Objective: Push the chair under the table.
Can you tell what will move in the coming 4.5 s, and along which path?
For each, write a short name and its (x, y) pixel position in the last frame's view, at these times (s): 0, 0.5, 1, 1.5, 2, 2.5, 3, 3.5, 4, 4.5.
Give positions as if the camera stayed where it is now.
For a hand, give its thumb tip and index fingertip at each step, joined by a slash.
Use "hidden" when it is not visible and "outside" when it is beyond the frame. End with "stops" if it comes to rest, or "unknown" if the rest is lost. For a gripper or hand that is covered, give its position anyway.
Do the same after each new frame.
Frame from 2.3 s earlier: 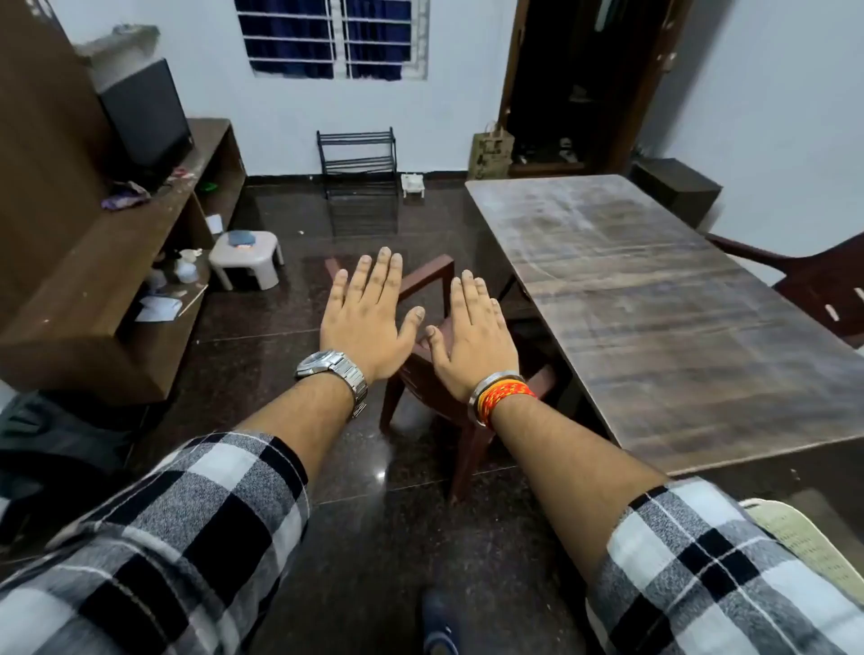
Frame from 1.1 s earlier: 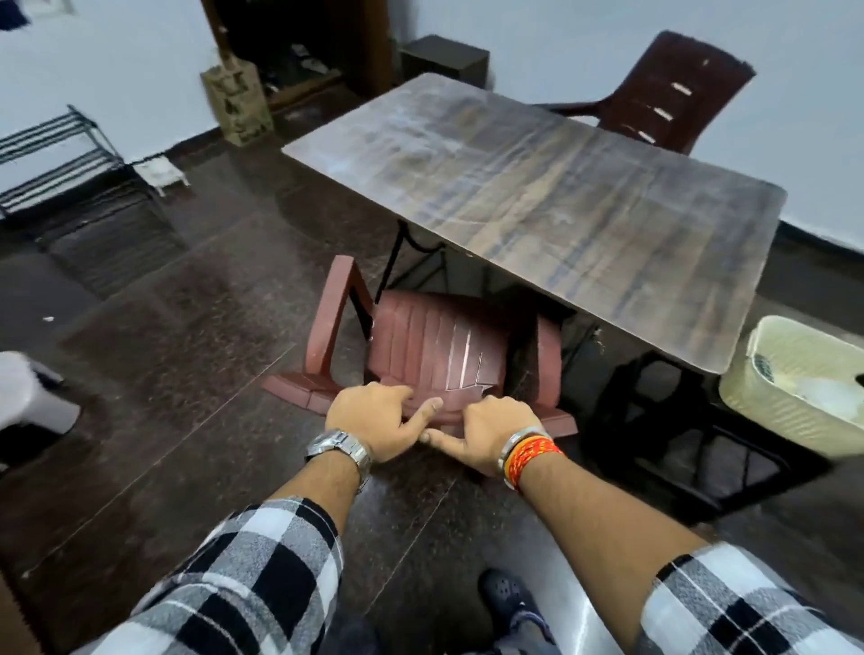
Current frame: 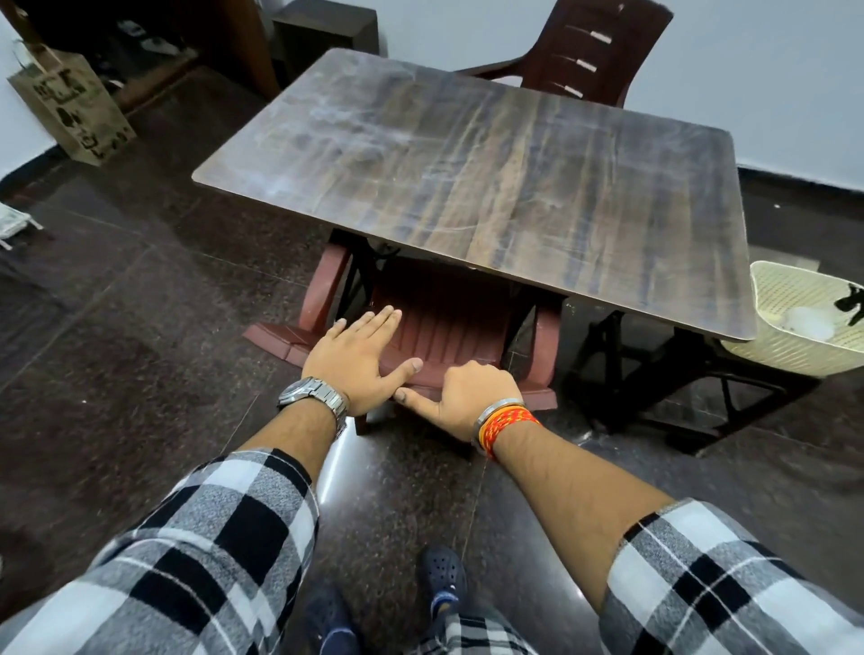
maroon plastic armchair: (432, 344) (431, 338) (505, 57) stops
left hand: (417, 359)/(397, 307) (403, 340)/(386, 291) (352, 306)/(337, 259) (180, 186)/(162, 138) (134, 40)/outside outside outside outside outside outside
right hand: (397, 393)/(461, 404) (379, 371)/(445, 385) (365, 326)/(406, 332) (207, 189)/(242, 148) (150, 42)/(179, 9) (213, 2)/outside outside outside outside outside

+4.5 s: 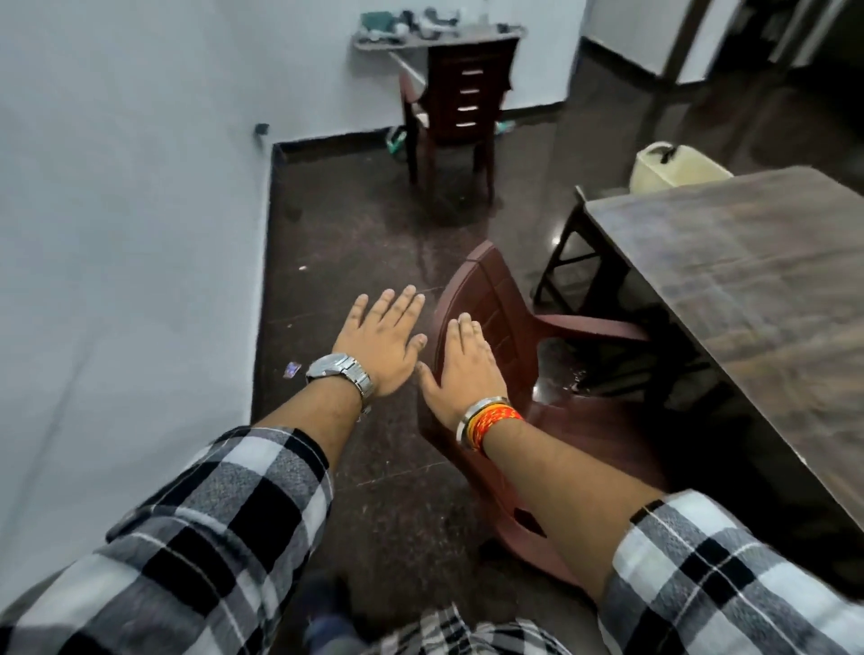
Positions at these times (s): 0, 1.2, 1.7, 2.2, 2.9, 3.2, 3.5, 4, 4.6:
maroon plastic armchair: (520, 398) (548, 430) (602, 468) (617, 471) (628, 455) (630, 455) (632, 455) (629, 535) (629, 535)
left hand: (420, 331)/(417, 289) (471, 369)/(474, 358) (514, 433)/(549, 421) (546, 456)/(556, 427) (561, 426)/(582, 410) (564, 430)/(581, 409) (566, 430)/(575, 402) (584, 289)/(594, 278) (575, 142)/(583, 125)
right hand: (421, 363)/(458, 318) (447, 375)/(480, 396) (521, 460)/(564, 509) (548, 473)/(590, 521) (562, 447)/(603, 497) (564, 448)/(603, 500) (562, 446)/(603, 496) (588, 310)/(604, 323) (584, 176)/(609, 171)

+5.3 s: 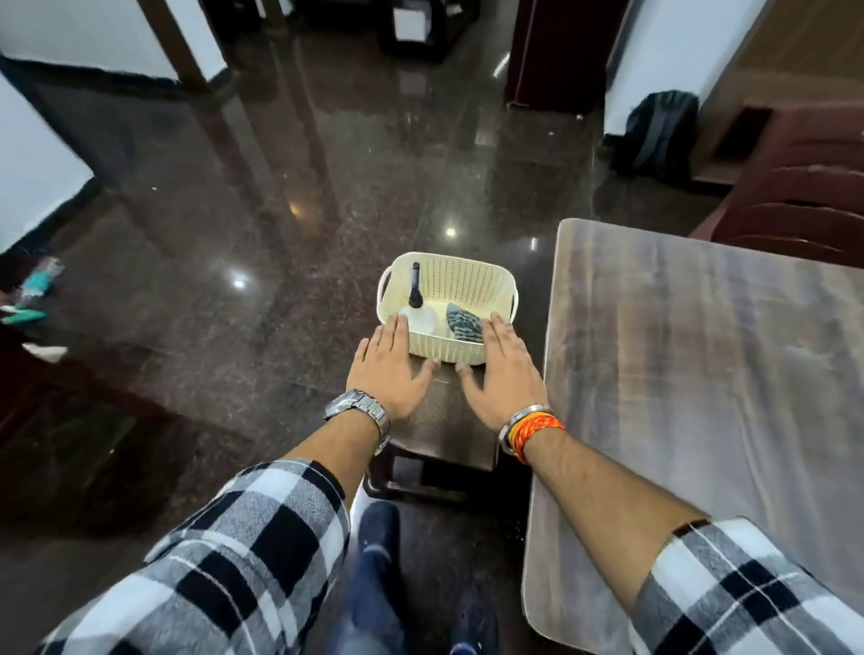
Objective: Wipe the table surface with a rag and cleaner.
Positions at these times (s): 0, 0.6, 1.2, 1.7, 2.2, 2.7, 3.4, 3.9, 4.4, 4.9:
white spray bottle with black nozzle: (417, 309) (417, 309) (426, 284) (524, 311) (616, 355) (681, 361) (672, 325) (605, 307) (637, 317) (652, 337)
blue-green striped rag: (464, 323) (464, 323) (461, 310) (639, 290) (754, 338) (764, 346) (799, 335) (600, 231) (777, 267) (594, 263)
left hand: (433, 353)/(398, 311) (422, 312)/(399, 272) (437, 273)/(430, 271) (568, 258)/(557, 266) (648, 291)/(639, 306) (710, 301)/(702, 318) (694, 267)/(689, 283) (604, 249)/(606, 264) (638, 260)/(638, 276) (650, 273)/(640, 293)
right hand: (463, 361)/(486, 316) (460, 311)/(473, 300) (463, 314)/(468, 311) (635, 281)/(637, 284) (749, 345)/(746, 348) (760, 356)/(762, 352) (795, 326)/(819, 340) (585, 237)/(588, 224) (777, 260)/(776, 264) (590, 274)/(580, 261)

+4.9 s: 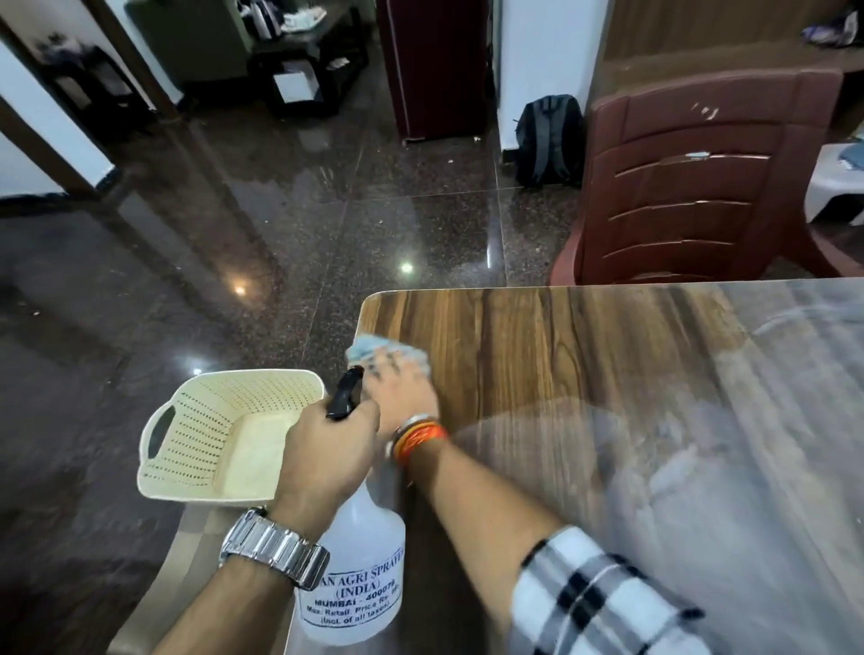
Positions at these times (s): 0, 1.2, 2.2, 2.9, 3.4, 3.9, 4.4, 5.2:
white spray bottle with black nozzle: (352, 547) outside outside outside outside outside outside outside
blue-green striped rag: (387, 359) (403, 486) (349, 461) (472, 593) outside outside outside outside
left hand: (372, 411)/(377, 437) (280, 594)/(271, 647) outside outside outside outside outside outside
right hand: (366, 386)/(373, 358) (384, 539)/(392, 481) (309, 511)/(314, 470) outside/(450, 582) outside outside outside outside

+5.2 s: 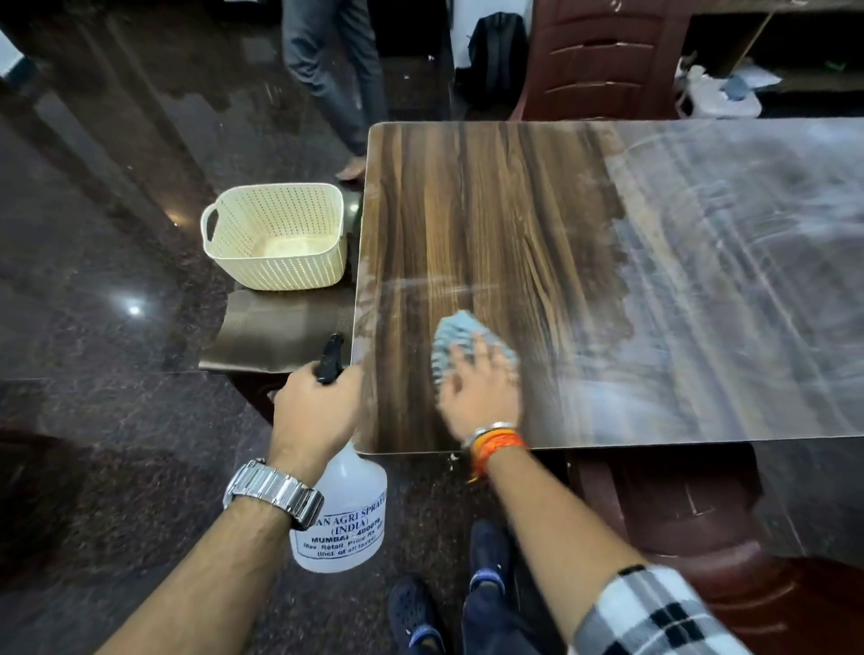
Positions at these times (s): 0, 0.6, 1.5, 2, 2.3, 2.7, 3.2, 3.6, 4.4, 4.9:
white spray bottle with black nozzle: (342, 493) (348, 394) (446, 411) (600, 413) (669, 405) (703, 398) (676, 327) (588, 262) (530, 217) (543, 201)
blue-green striped rag: (468, 344) (363, 295) (593, 342) (781, 345) (851, 360) (710, 333) outside (665, 247) (621, 184) (721, 170)
left hand: (350, 371)/(347, 394) (339, 302)/(337, 317) (476, 316)/(468, 334) (631, 324)/(623, 343) (699, 318)/(688, 338) (745, 313)/(729, 334) (721, 256)/(711, 271) (629, 191)/(622, 210) (562, 158)/(556, 170) (570, 147)/(569, 154)
right hand: (453, 380)/(460, 349) (347, 335)/(345, 312) (573, 374)/(579, 353) (767, 364)/(772, 345) (814, 371)/(820, 362) (703, 362)/(686, 344) (854, 358)/outside (632, 258)/(651, 244) (597, 196)/(610, 185) (703, 178)/(717, 171)

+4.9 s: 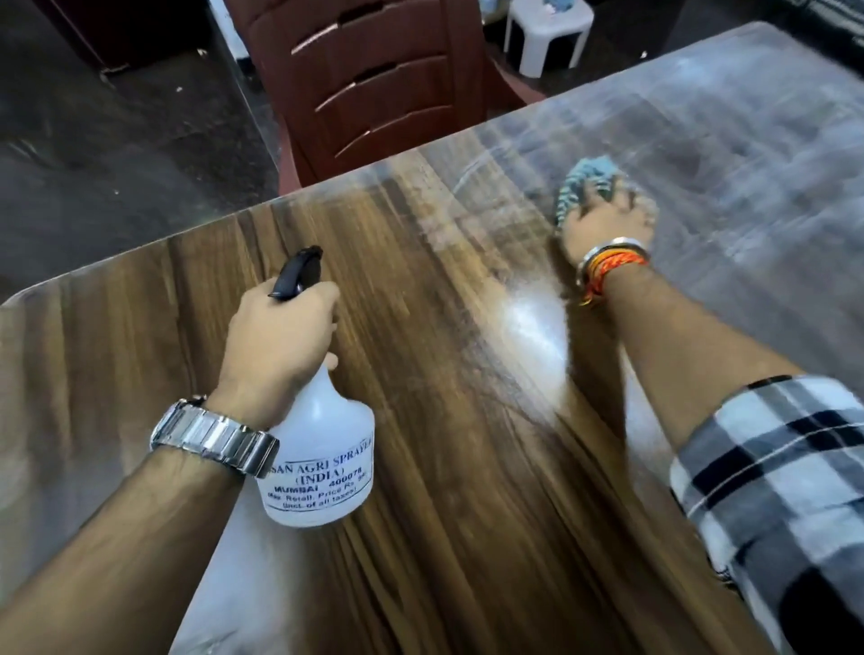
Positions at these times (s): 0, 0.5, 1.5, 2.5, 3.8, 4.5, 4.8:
white spray bottle with black nozzle: (317, 439) (221, 445) (362, 517) outside hidden outside outside
blue-green striped rag: (594, 189) (253, 228) (473, 297) outside outside outside outside
left hand: (329, 302)/(335, 311) (227, 307)/(236, 301) (394, 357)/(393, 367) outside unknown
right hand: (573, 210)/(588, 187) (244, 260)/(240, 236) (467, 339)/(461, 313) outside outside outside outside

